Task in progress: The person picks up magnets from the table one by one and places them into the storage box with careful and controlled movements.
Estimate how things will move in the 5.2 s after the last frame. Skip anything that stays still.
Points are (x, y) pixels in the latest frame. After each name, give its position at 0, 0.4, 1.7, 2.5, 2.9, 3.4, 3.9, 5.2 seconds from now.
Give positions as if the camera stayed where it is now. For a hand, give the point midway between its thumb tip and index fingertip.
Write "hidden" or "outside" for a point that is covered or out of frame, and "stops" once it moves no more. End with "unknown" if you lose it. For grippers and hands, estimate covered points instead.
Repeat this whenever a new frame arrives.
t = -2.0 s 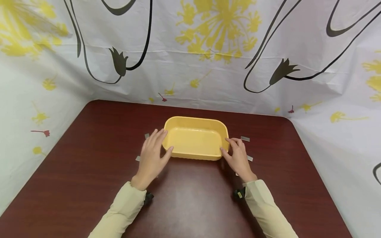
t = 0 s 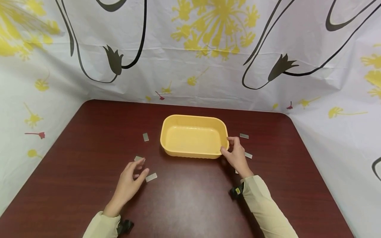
left hand: (150, 164) (152, 170) (155, 178) (155, 178) (154, 177) (153, 178) (153, 177) (152, 175)

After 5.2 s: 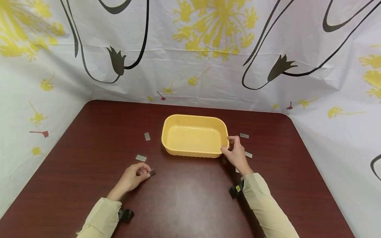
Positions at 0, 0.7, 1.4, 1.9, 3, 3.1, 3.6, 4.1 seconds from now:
small silver rectangular magnet: (152, 173) (153, 170) (154, 165) (160, 160) (172, 141) (172, 137) (178, 134) (188, 131)
left hand: (153, 173) (155, 172) (156, 168) (162, 162) (173, 142) (174, 139) (180, 135) (190, 133)

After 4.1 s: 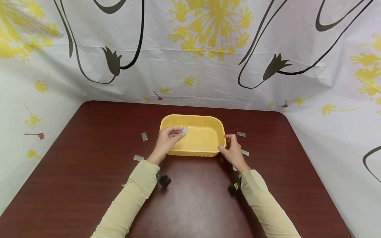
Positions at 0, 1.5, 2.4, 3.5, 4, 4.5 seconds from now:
small silver rectangular magnet: (185, 131) (194, 128) (194, 128) (194, 133) (195, 135) (195, 136)
left hand: (187, 132) (197, 129) (197, 130) (197, 134) (197, 137) (197, 138)

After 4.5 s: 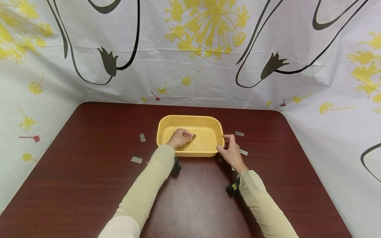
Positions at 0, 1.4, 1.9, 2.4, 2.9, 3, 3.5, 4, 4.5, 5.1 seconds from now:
left hand: (195, 138) (196, 138) (196, 136) (194, 129) (192, 126) (193, 126) (195, 124) (191, 124) (189, 126) (186, 129)

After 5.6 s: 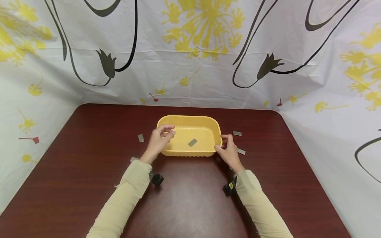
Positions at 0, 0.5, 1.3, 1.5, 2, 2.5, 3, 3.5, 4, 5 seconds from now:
left hand: (178, 130) (170, 133) (161, 138) (156, 138) (146, 138) (145, 142) (141, 144) (139, 148) (137, 150) (136, 154)

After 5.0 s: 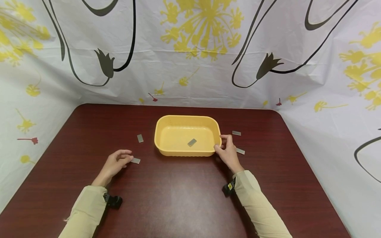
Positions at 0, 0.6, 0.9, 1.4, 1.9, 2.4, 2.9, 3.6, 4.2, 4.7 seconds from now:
left hand: (135, 154) (136, 156) (136, 156) (137, 157) (137, 157) (138, 159) stops

